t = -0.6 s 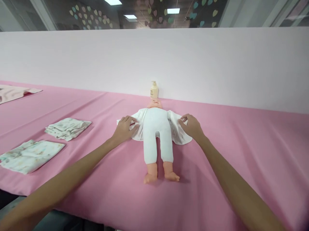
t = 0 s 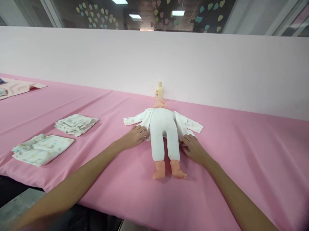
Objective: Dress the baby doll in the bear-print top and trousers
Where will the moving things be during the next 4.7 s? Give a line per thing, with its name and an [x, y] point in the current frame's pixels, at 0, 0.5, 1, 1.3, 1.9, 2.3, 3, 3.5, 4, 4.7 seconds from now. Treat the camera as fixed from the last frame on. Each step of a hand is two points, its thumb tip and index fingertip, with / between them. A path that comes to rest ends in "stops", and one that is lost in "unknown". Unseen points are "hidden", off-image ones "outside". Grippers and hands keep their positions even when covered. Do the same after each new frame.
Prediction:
white baby top: [182, 126] [182, 127] [184, 132] [182, 132] [181, 133] [182, 133] [182, 134] [182, 134] [183, 134] [185, 131]
left hand: [145, 137]/[146, 138] [142, 135]/[142, 136] [142, 122]/[141, 116] [142, 117]/[140, 113] [135, 121]/[132, 118] [136, 128]/[132, 130] [133, 125]/[127, 124] [145, 111]/[140, 110] [152, 106]/[147, 108] [145, 106]/[144, 107]
right hand: [183, 145]/[181, 145] [184, 143]/[184, 145] [188, 127]/[190, 121] [188, 125]/[189, 123] [191, 137]/[195, 134] [190, 142]/[197, 148] [191, 144]/[202, 147] [188, 121]/[190, 123] unknown

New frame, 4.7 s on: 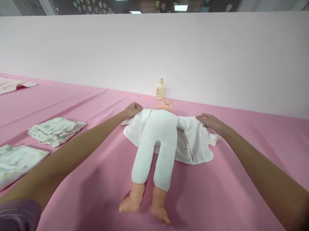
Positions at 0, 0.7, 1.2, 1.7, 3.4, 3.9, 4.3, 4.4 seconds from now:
left hand: [143, 107]/[141, 108] [133, 126]/[130, 129] [122, 121]/[121, 122] [139, 146]/[139, 142] [154, 163]/[161, 157] unknown
right hand: [195, 117]/[197, 121] [192, 154]/[186, 142] [193, 155]/[186, 144] [185, 170]/[176, 162] [179, 166]/[166, 157] [177, 169]/[165, 162] [172, 164]/[166, 161] [171, 163]/[168, 158]

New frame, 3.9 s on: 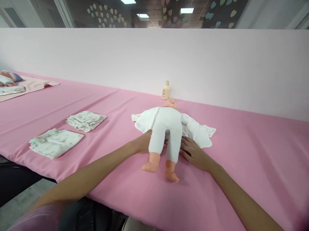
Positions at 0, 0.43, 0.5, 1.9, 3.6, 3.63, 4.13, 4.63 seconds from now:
baby doll with white cloth body: [168, 124] [168, 125] [167, 124] [170, 127] [167, 149] stops
bear-print baby trousers: [56, 142] [56, 142] [56, 142] [56, 142] [56, 142] [56, 142] [55, 142] [55, 112]
right hand: [180, 150]/[171, 146] [177, 145]/[172, 145] [176, 144]/[173, 143] [177, 145]/[179, 147] unknown

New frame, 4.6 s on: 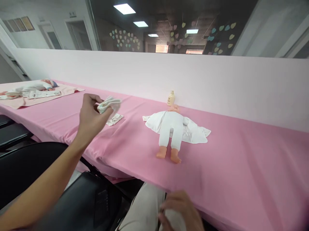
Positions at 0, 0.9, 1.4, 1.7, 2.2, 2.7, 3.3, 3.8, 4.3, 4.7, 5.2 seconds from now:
bear-print baby trousers: [109, 106] [188, 114] [188, 108] [194, 105] [181, 126] [185, 132] [181, 128] [181, 134] [175, 139] [171, 138] [176, 149]
left hand: [111, 109]/[102, 100] [194, 98]/[192, 95] [182, 86]/[182, 84] [183, 82]/[183, 83] [184, 98]/[181, 98] [193, 103]/[179, 102] [194, 105]/[180, 104] [182, 123]/[178, 120] [176, 127]/[176, 127] [174, 129]/[173, 127] [166, 135]/[168, 133]
right hand: [161, 212]/[161, 208] [192, 96]/[191, 95] [215, 91]/[211, 93] [222, 91]/[227, 78] [211, 114]/[206, 113] [195, 127]/[204, 133] [184, 139]/[194, 135] [188, 126]/[187, 133] [175, 143]/[174, 142] [166, 145]/[172, 146] [175, 159]/[174, 152]

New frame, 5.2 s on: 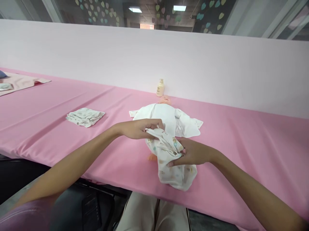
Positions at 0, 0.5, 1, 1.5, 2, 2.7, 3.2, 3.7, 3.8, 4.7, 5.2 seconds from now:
bear-print baby trousers: [170, 155] [174, 155] [171, 153] [170, 152] [172, 154] [171, 153] [165, 160] [164, 168] [164, 168] [168, 154] [169, 153]
left hand: [158, 139]/[160, 136] [163, 132]/[160, 131] [161, 141]/[161, 137] [160, 146]/[166, 140] [161, 144]/[167, 143] [161, 148]/[164, 147] [151, 149]/[151, 153] [147, 155]/[148, 157] [147, 156]/[149, 157] [152, 137]/[149, 134] [153, 138]/[155, 133]
right hand: [171, 170]/[168, 158] [177, 165]/[172, 157] [171, 156]/[170, 153] [169, 141]/[170, 147] [175, 147]/[168, 147] [174, 159]/[168, 151] [160, 154]/[161, 151] [156, 152]/[159, 149] [157, 152]/[159, 148] [163, 137]/[160, 132] [163, 136]/[162, 134]

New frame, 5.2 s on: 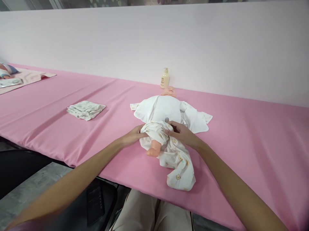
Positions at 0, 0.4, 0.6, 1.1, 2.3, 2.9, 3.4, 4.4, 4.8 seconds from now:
left hand: [153, 134]/[157, 128] [154, 119]/[160, 122] [155, 124]/[158, 120] [155, 121]/[158, 124] [157, 124]/[152, 128] [174, 129]/[165, 130] [175, 128]/[173, 129] [170, 127]/[170, 129] [170, 128]/[173, 125]
right hand: [164, 131]/[163, 129] [173, 124]/[169, 130] [173, 124]/[167, 127] [173, 126]/[167, 125] [177, 127]/[179, 130] [175, 130]/[175, 131] [172, 144]/[170, 137] [175, 130]/[169, 127] [173, 136]/[167, 131]

